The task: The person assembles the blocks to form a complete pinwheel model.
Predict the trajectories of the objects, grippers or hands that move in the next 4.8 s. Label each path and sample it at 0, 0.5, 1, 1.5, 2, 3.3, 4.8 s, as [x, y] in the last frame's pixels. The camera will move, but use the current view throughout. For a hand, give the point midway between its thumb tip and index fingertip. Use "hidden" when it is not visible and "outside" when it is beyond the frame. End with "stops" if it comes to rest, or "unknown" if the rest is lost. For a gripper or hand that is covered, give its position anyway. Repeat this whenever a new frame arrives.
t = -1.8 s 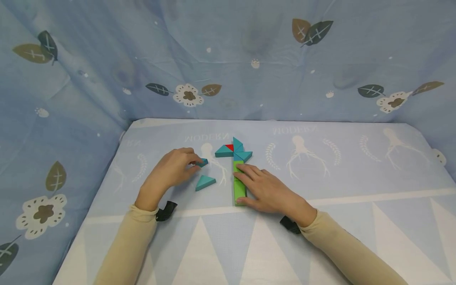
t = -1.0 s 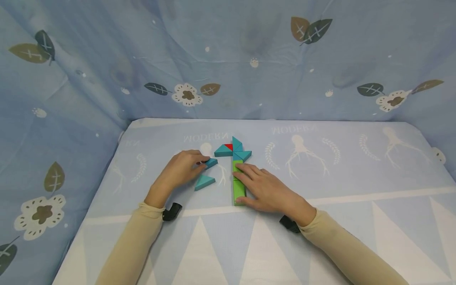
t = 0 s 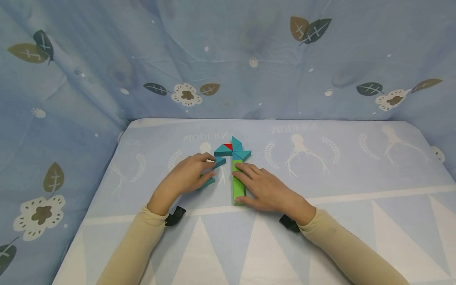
small blue triangle block: [219, 162] [222, 161] [225, 159] stops
left hand: [214, 171] [218, 170] [221, 170] [222, 170] [224, 169] [227, 169] [217, 165]

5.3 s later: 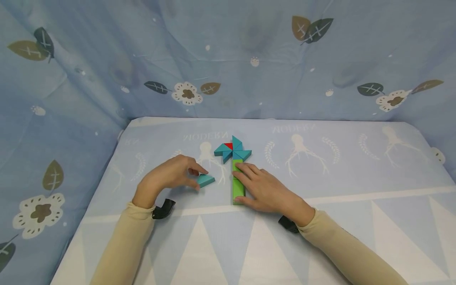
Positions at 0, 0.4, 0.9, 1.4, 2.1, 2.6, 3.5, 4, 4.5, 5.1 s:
teal triangle block: [205, 180] [204, 180] [205, 180] [207, 178] [210, 180] [217, 178] [223, 175] [226, 172] [227, 168] [230, 164]
left hand: [200, 183] [199, 181] [200, 184] [203, 180] [206, 181] [212, 179] [217, 176] [218, 176] [224, 184] [227, 181]

